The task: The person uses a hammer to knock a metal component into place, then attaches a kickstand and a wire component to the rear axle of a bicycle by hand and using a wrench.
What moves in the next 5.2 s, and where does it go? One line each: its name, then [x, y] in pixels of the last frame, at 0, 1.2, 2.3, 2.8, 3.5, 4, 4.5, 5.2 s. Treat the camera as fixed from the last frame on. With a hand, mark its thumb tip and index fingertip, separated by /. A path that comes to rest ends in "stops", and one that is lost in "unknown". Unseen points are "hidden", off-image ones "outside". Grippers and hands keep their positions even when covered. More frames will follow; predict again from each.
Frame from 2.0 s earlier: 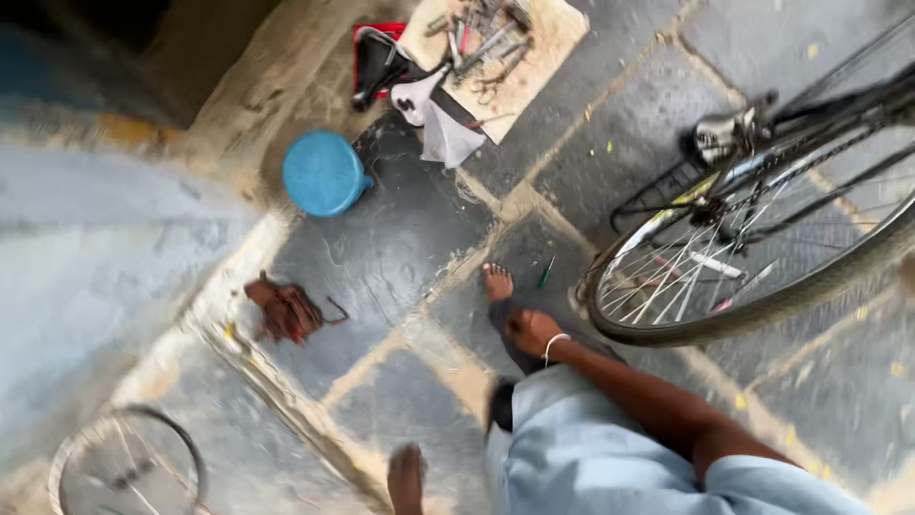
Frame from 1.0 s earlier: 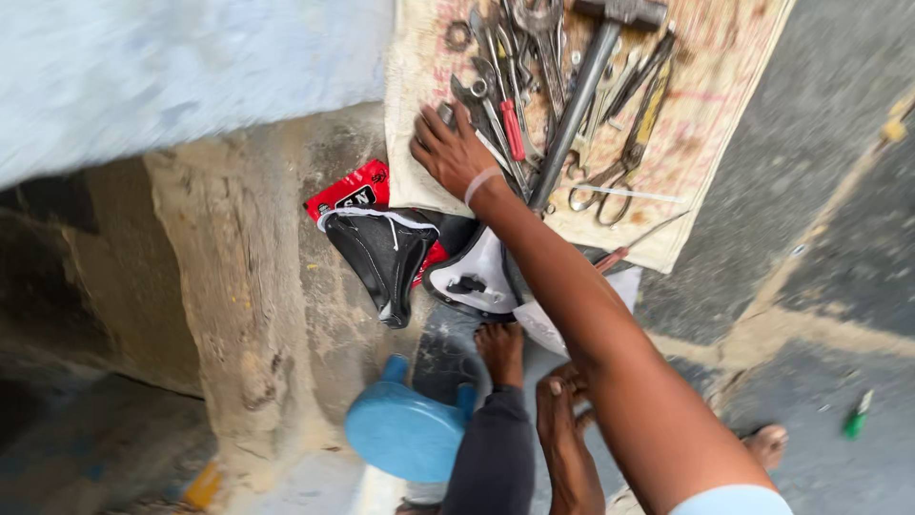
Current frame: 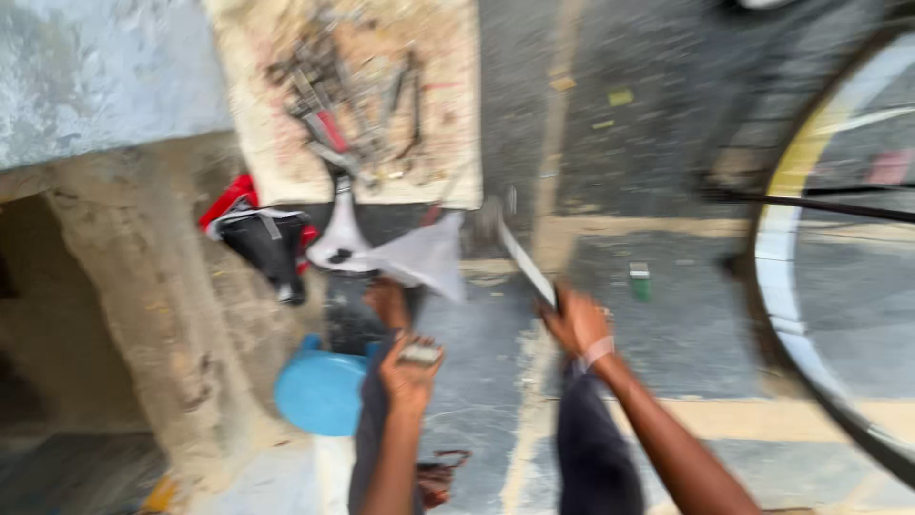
steel-handled hammer: [518, 255] outside outside outside stops
cylindrical metal socket: [419, 353] outside [889, 278] [867, 284] [867, 284] [867, 284] [866, 285] [901, 270]
bicycle kickstand with bracket: hidden [828, 239] [828, 239] [837, 235] [865, 314] [888, 322] [836, 321] [838, 284]
left hand: [402, 335]/[405, 334] outside [848, 276]/[860, 260] [819, 244]/[850, 230] [868, 309]/[856, 309] [894, 326]/[868, 314] [874, 306]/[846, 297] [874, 278]/[851, 270]
right hand: [537, 305]/[551, 303] outside outside outside outside/[905, 286] outside [860, 282]/[847, 273] [868, 266]/[878, 250]

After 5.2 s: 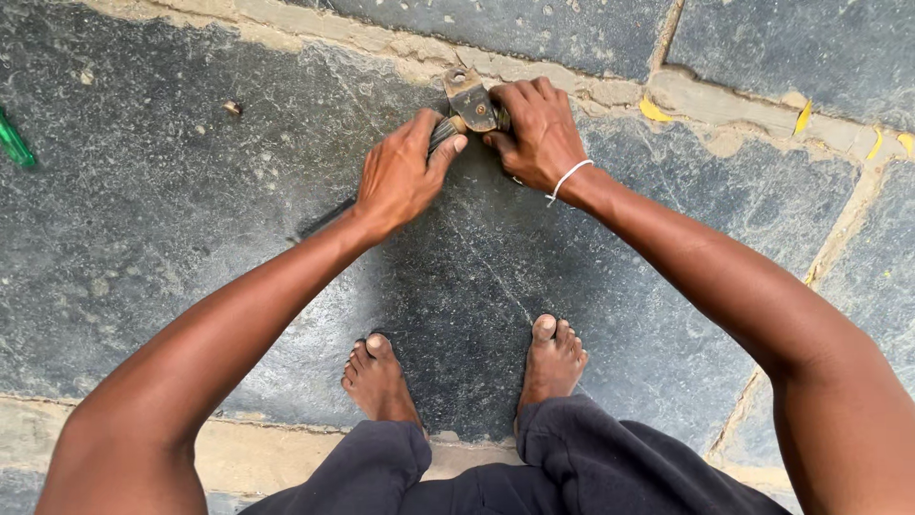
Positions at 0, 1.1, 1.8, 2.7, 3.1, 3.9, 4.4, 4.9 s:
steel-handled hammer: [569, 173] [569, 173] [569, 173] [587, 213] [576, 257] [509, 244] [582, 295] [597, 294]
cylindrical metal socket: [496, 116] [480, 131] stops
bicycle kickstand with bracket: [410, 157] [396, 158] [400, 157] [401, 156] [392, 150] [390, 149] [406, 148] [400, 155]
left hand: [460, 140]/[437, 131] [460, 156]/[452, 114] [459, 157]/[454, 114] [459, 149]/[450, 115] [457, 138]/[448, 104] [456, 140]/[449, 116] [465, 134]/[440, 132] [463, 140]/[442, 137]
right hand: [490, 138]/[496, 99] [604, 217]/[629, 190] [609, 215]/[628, 193] [596, 209]/[614, 189] [581, 240]/[591, 256] [539, 219]/[557, 179] [583, 241]/[571, 253] [586, 238]/[583, 258]

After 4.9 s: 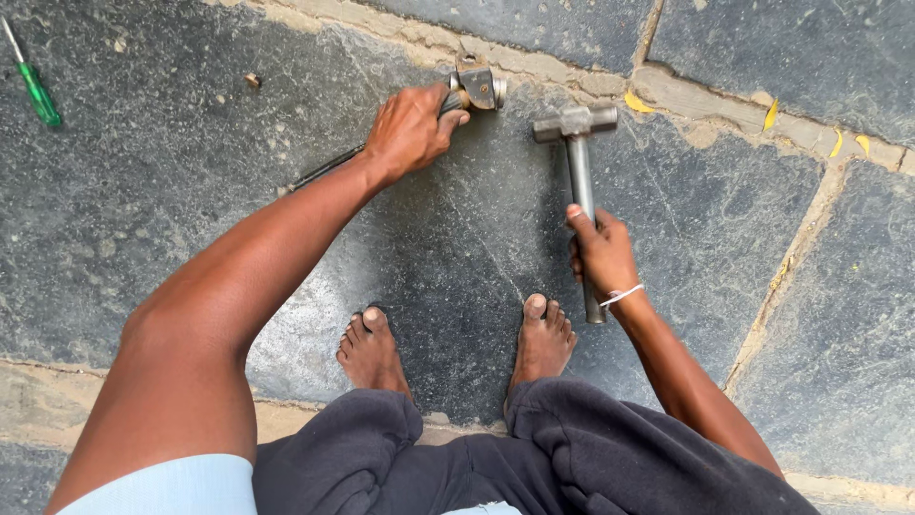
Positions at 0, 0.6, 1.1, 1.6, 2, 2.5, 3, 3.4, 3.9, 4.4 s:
steel-handled hammer: [580, 183] [542, 130] [652, 166] [577, 156] [574, 144] [570, 160] [577, 159] [590, 128] [579, 125] [544, 85]
bicycle kickstand with bracket: [405, 127] [403, 117] [411, 114] [410, 125] [417, 88] [408, 63] [396, 51] [439, 112] [431, 116] [428, 115]
left hand: [463, 114]/[444, 113] [462, 100]/[449, 89] [462, 103]/[439, 99] [466, 116]/[453, 91] [461, 73]/[446, 52] [469, 74]/[452, 30] [450, 47]/[434, 18] [475, 74]/[465, 78] [459, 86]/[441, 91] [461, 86]/[453, 98]
right hand: [575, 207]/[573, 229] [548, 183]/[575, 148] [608, 213]/[639, 182] [567, 209]/[580, 194] [566, 196]/[579, 180] [561, 202]/[567, 195] [568, 198]/[570, 197] [578, 197]/[585, 171] [565, 199]/[581, 166] [554, 150]/[563, 118]

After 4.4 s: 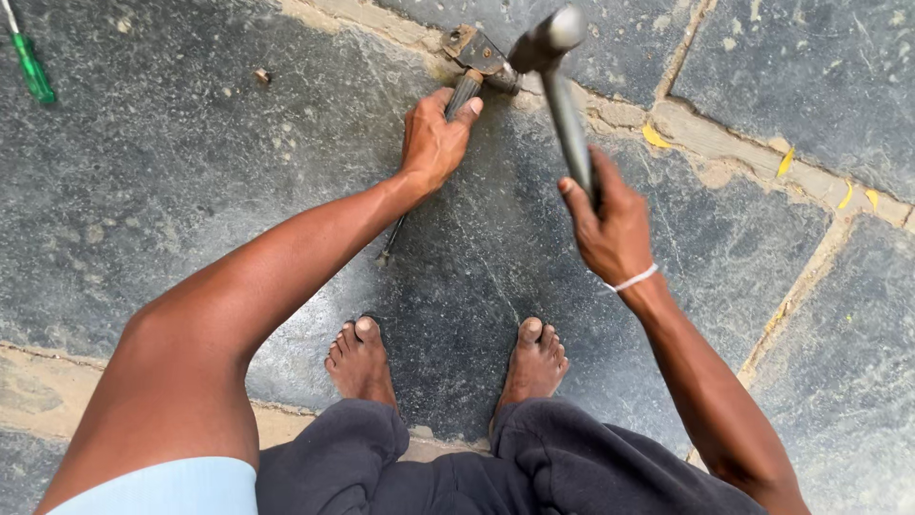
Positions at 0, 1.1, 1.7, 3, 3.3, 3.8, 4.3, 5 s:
steel-handled hammer: [565, 117] [565, 118] [567, 119] [670, 88] [561, 103] [586, 147] [599, 124] [588, 119]
bicycle kickstand with bracket: [440, 132] [437, 132] [429, 123] [435, 137] [426, 131] [435, 115] [410, 75] [405, 68]
left hand: [478, 106]/[468, 116] [473, 95]/[460, 110] [462, 97]/[451, 107] [464, 100]/[458, 120] [460, 96]/[452, 110] [480, 89]/[464, 93] [475, 86]/[455, 64] [469, 84]/[444, 70]
right hand: [568, 185]/[580, 152] [565, 182]/[588, 140] [561, 187]/[591, 153] [616, 149]/[650, 101] [565, 171]/[582, 135] [576, 214]/[601, 181] [589, 192]/[620, 154] [578, 162]/[614, 124]

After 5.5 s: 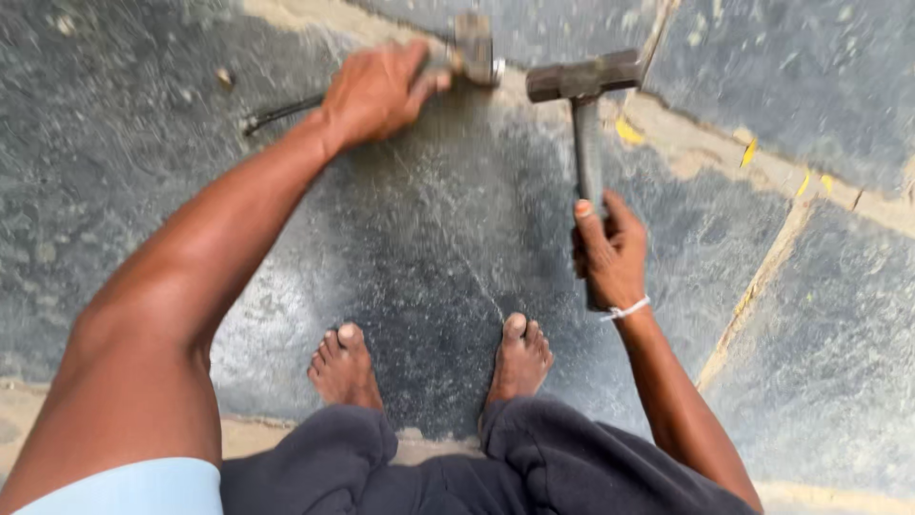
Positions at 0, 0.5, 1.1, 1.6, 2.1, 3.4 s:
steel-handled hammer: [586, 154] [582, 190] [550, 114] [574, 126] [572, 115] [600, 90]
bicycle kickstand with bracket: [389, 83] [406, 51] [387, 44] [390, 50] [395, 60] [391, 51]
left hand: [450, 76]/[421, 55] [461, 91]/[470, 49] [456, 85]/[453, 49] [457, 83]/[443, 52] [462, 78]/[444, 51] [460, 74]/[440, 46]
right hand: [583, 203]/[580, 195] [574, 236]/[576, 226] [557, 165]/[572, 129] [573, 167]/[592, 128] [566, 169]/[588, 137] [582, 161]/[610, 129]

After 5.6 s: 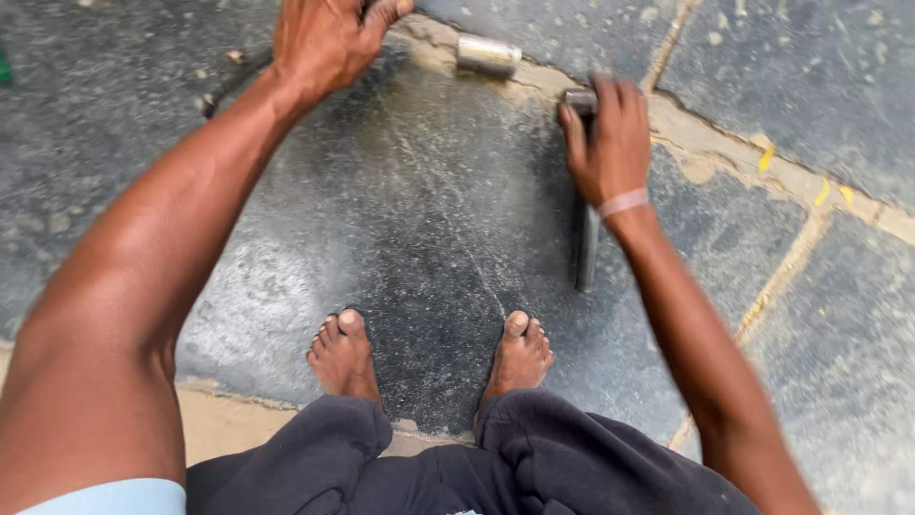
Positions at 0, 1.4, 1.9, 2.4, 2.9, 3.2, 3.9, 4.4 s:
steel-handled hammer: [590, 179] [598, 166] [598, 166] [598, 166] [598, 166] [599, 171] [493, 227] [489, 204]
cylindrical metal socket: [488, 57] [487, 191] [470, 196] [440, 205] [439, 198] [439, 198] hidden hidden
bicycle kickstand with bracket: hidden [276, 211] [360, 191] [363, 213] [356, 238] [370, 223] [390, 262] [389, 259]
right hand: [563, 117]/[591, 87] [503, 192]/[472, 172] [493, 193]/[463, 175] [464, 203]/[432, 181] [521, 175]/[526, 132] [579, 197]/[587, 193] [509, 259]/[520, 218] [513, 253]/[519, 206]

